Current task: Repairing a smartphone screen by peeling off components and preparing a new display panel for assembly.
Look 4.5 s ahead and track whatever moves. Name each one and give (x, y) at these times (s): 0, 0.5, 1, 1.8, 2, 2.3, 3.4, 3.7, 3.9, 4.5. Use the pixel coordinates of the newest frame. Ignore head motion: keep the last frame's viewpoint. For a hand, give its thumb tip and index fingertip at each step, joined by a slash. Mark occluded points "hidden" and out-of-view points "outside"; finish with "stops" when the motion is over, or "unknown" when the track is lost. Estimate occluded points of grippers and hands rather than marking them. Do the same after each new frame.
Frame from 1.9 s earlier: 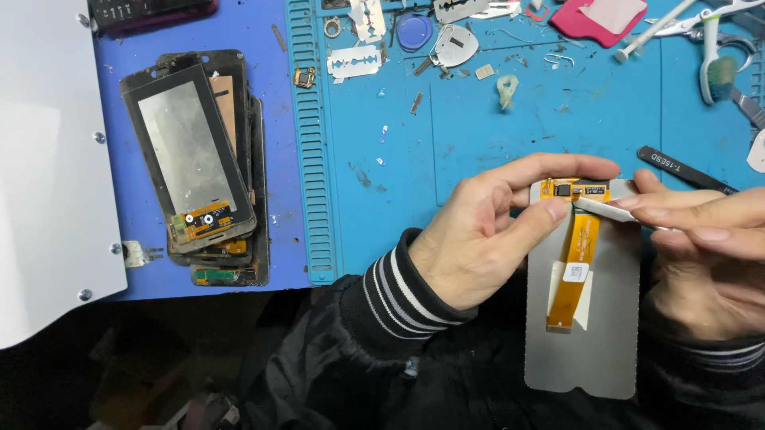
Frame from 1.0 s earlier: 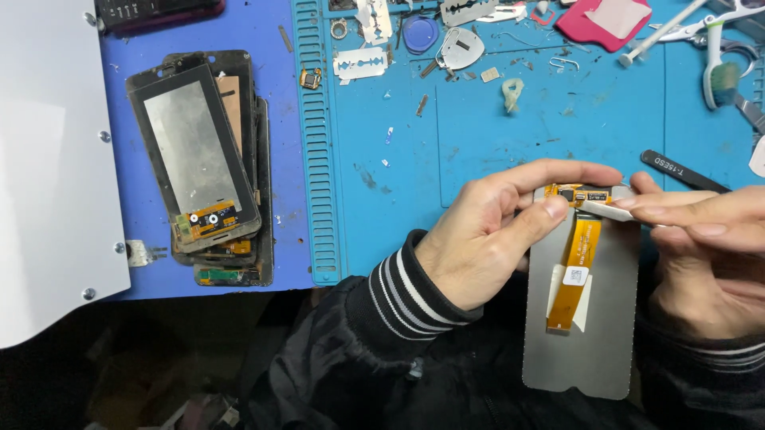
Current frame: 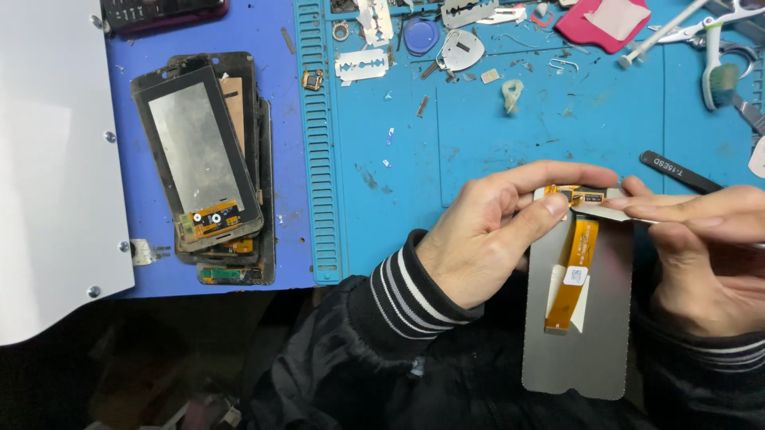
smartphone display panel with orange ribbon cable: (578, 293) (571, 302) (574, 304) (573, 293) (578, 283) (581, 286) (583, 261) (586, 266) (594, 268) (586, 253)
thin metal pry spatula: (669, 223) (707, 303) (660, 316) (712, 259) (713, 248) (711, 260) (747, 229) (740, 245) (716, 226) (673, 224)
small flex cable piece with black chip: (565, 196) (569, 208) (571, 212) (573, 204) (575, 202) (568, 196) (555, 181) (560, 184) (565, 184) (560, 176)
left hand: (567, 197)/(613, 180) (571, 215)/(581, 154) (572, 231)/(586, 166) (571, 225)/(588, 150) (572, 223)/(600, 145) (565, 221)/(578, 133) (557, 204)/(592, 156) (559, 207)/(596, 151) (565, 206)/(605, 160) (562, 197)/(604, 155)
right hand: (665, 212)/(670, 216) (631, 235)/(623, 179) (642, 265)/(586, 217) (601, 212)/(592, 196) (603, 221)/(578, 211) (614, 222)/(600, 168) (640, 196)/(653, 150) (762, 247)/(707, 206) outside/(706, 214) (706, 217)/(684, 211)

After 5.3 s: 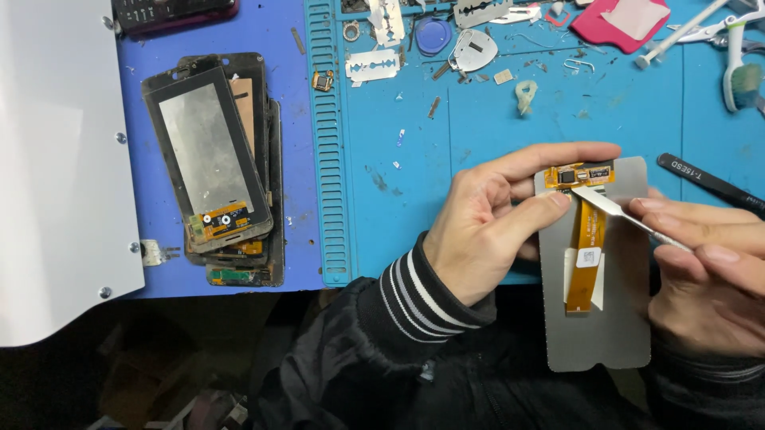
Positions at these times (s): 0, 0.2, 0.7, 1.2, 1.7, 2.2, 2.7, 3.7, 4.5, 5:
smartphone display panel with orange ribbon cable: (594, 265) (592, 267) (591, 269) (589, 266) (585, 263) (584, 267) (590, 276) (591, 267) (579, 272) (575, 279)
thin metal pry spatula: (663, 238) (655, 238) (647, 242) (645, 240) (649, 260) (663, 244) (680, 213) (658, 230) (658, 239) (673, 231)
left hand: (567, 199)/(614, 156) (567, 191)/(607, 154) (555, 168)/(607, 155) (557, 167)/(609, 153) (555, 170)/(604, 153) (548, 167)/(595, 150) (559, 173)/(604, 166) (553, 170)/(587, 164) (553, 164)/(595, 163) (551, 163)/(604, 147)
right hand: (684, 242)/(690, 243) (666, 243)/(687, 247) (654, 245)/(683, 263) (634, 228)/(648, 254) (604, 254)/(641, 252) (649, 245)/(681, 240) (703, 219)/(717, 215) (650, 241)/(689, 255) (654, 222)/(657, 264) (696, 232)/(699, 256)

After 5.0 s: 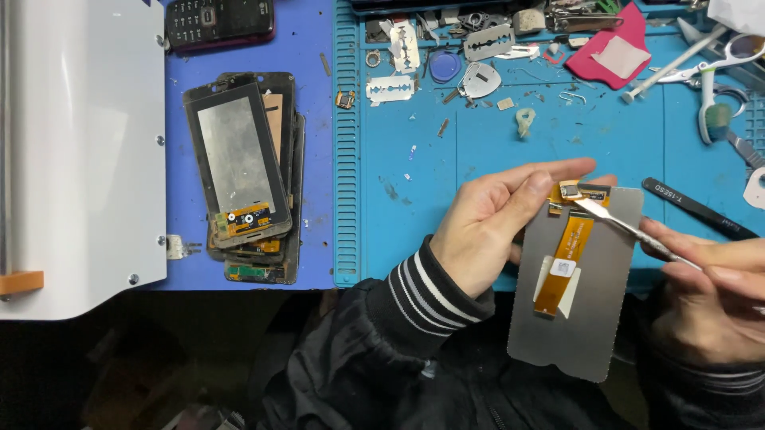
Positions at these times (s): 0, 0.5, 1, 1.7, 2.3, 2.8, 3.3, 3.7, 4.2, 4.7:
smartphone display panel with orange ribbon cable: (574, 281) (574, 278) (583, 283) (577, 292) (568, 295) (578, 277) (578, 270) (584, 260) (584, 262) (577, 293)
thin metal pry spatula: (663, 248) outside (727, 178) outside (537, 28) outside outside stops
small flex cable piece with black chip: (570, 190) (578, 194) (605, 165) (606, 96) (459, 104) stops
left hand: (549, 175)/(595, 166) (564, 182)/(593, 157) (583, 214)/(597, 150) (593, 227)/(591, 193) (603, 233)/(601, 199) (598, 212)/(570, 177) (601, 205)/(587, 160) (612, 223)/(600, 177) (608, 223)/(603, 170) (606, 204)/(592, 220)
right hand: (683, 248)/(688, 271) (715, 171)/(693, 144) (608, 163)/(598, 151) (608, 89)/(617, 81) (466, 49)/(467, 35) (733, 162)/(730, 122) (618, 188)/(603, 182) (629, 173)/(621, 177) (630, 169)/(617, 182) (612, 191)/(598, 199)

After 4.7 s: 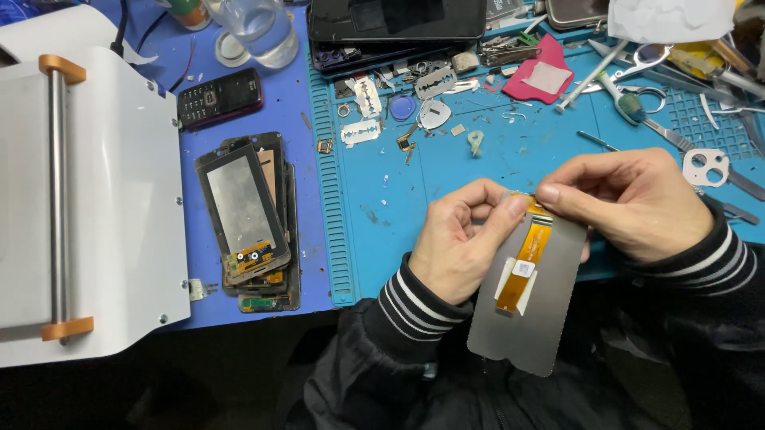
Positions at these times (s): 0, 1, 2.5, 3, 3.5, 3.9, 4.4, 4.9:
smartphone display panel with orange ribbon cable: (528, 284) (488, 191) (518, 202) (465, 228) (457, 236) (508, 226) (516, 229) (516, 229)
razor blade with yellow tape: (575, 216) (575, 216) (575, 216) (575, 216) (578, 204) (676, 138) (709, 157) hidden
left hand: (524, 201)/(523, 217) (478, 179)/(506, 173) (459, 173)/(448, 216) (411, 221)/(425, 197) (415, 226)/(425, 201) (463, 217)/(471, 196) (474, 219)/(489, 201) (529, 262)/(517, 198)
right hand: (541, 192)/(535, 201) (561, 273)/(532, 256) (573, 236)/(563, 186) (568, 136)/(536, 126) (566, 205)/(580, 185) (674, 140)/(697, 122) (727, 140)/(712, 140) (680, 120)/(705, 95)

